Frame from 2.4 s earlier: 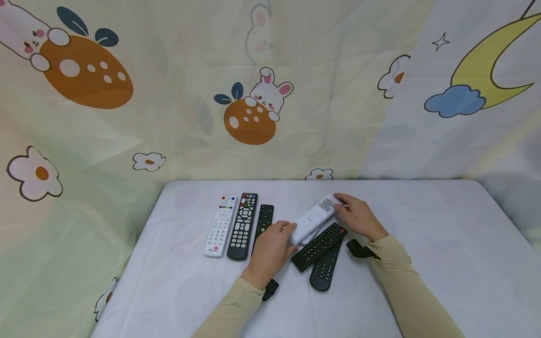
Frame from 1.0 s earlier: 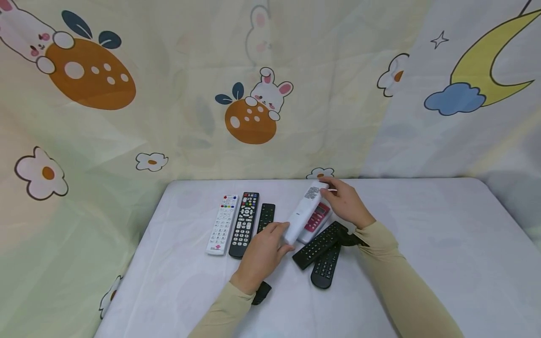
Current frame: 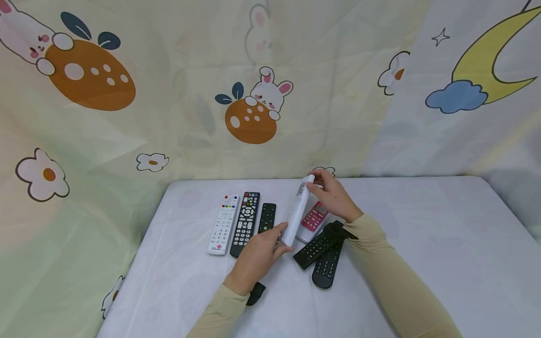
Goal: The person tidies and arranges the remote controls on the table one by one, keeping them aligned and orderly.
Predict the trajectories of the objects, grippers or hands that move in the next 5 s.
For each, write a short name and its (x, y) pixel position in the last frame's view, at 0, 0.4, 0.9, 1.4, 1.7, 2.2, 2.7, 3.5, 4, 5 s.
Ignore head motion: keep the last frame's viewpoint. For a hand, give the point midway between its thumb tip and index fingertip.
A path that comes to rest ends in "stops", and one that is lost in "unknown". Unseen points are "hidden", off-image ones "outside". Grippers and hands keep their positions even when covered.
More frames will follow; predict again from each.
white remote with colored buttons: (297, 211) (294, 211) (289, 213) (288, 216) (286, 219) (286, 221) stops
left hand: (292, 237) (291, 237) (289, 239) (286, 241) stops
right hand: (310, 179) (305, 178) (296, 181) (289, 183) (287, 185) (286, 190) (287, 192) (288, 196) (286, 196) (300, 194)

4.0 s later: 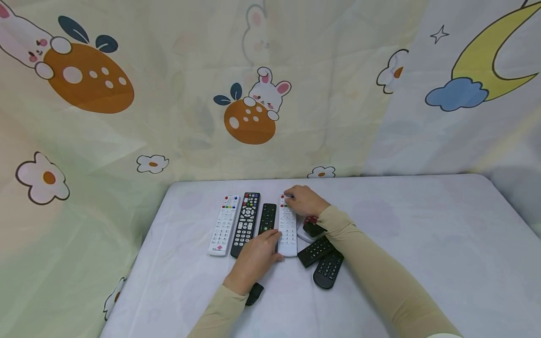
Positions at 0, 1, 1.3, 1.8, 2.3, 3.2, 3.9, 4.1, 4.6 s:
black rectangular remote: (320, 248) (320, 248) (320, 248) (320, 248) (320, 248) (325, 244) (328, 243) (331, 243) (341, 239)
left hand: (284, 248) (285, 245) (289, 242) (298, 237) (305, 246) (308, 255) (311, 255) (313, 254) (326, 253)
right hand: (286, 196) (300, 194) (309, 194) (320, 194) (332, 198) (347, 222) (348, 222) (349, 219) (355, 213)

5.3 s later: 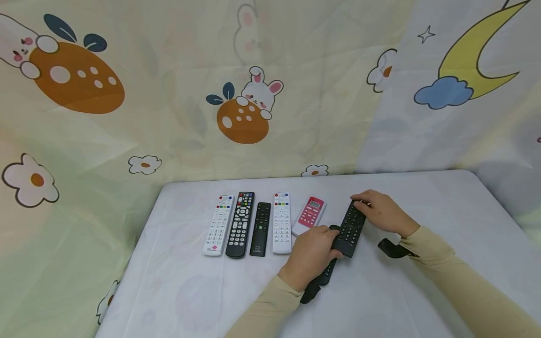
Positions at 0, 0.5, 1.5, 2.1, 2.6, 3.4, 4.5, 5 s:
black rectangular remote: (350, 228) (363, 225) (376, 218) (378, 220) (378, 221) (375, 210) stops
left hand: (343, 247) (360, 248) (381, 239) (385, 240) (384, 241) (364, 225) (314, 223) (308, 226)
right hand: (356, 200) (360, 196) (364, 191) (364, 195) (365, 196) (358, 191) (336, 195) (322, 198)

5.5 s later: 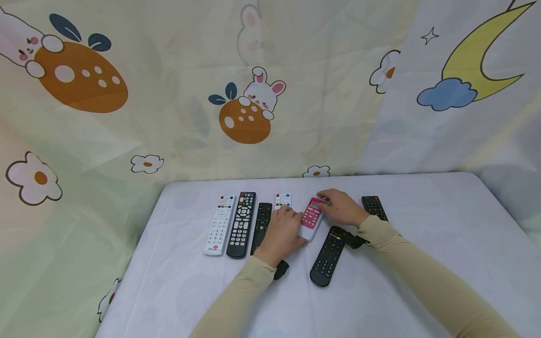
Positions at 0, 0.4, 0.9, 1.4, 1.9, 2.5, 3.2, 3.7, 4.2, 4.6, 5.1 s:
left hand: (307, 228) (307, 228) (309, 229) (310, 228) (309, 230) (311, 232) (310, 236) (310, 237) (309, 236) (307, 239) (309, 246)
right hand: (321, 199) (320, 200) (320, 199) (319, 198) (316, 198) (311, 199) (308, 202) (309, 202) (314, 201) (327, 202) (335, 211)

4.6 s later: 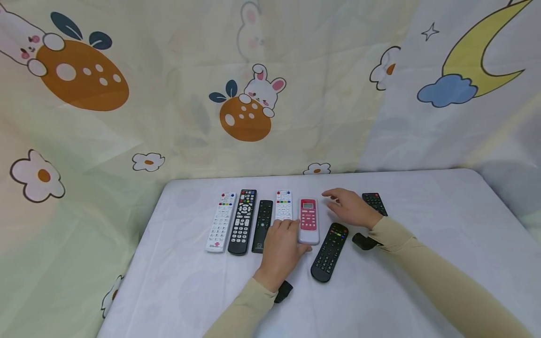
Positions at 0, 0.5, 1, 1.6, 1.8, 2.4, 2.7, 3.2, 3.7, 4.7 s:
black rounded remote: (330, 253) (330, 253) (330, 253) (329, 252) (328, 252) (329, 252) (331, 250) (334, 247) (337, 241) (339, 230)
left hand: (308, 235) (310, 243) (314, 258) (319, 273) (320, 274) (321, 272) (323, 271) (328, 268) (332, 264) (339, 253)
right hand: (328, 199) (335, 208) (339, 219) (339, 227) (339, 228) (339, 228) (341, 226) (342, 221) (341, 214) (338, 203)

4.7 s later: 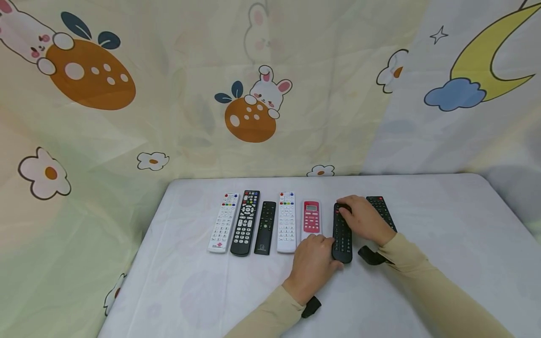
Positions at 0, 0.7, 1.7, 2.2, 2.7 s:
black rounded remote: (342, 233) (342, 226) (339, 221) stops
left hand: (342, 256) (343, 248) stops
right hand: (342, 206) (339, 197) (333, 194) (332, 195) unknown

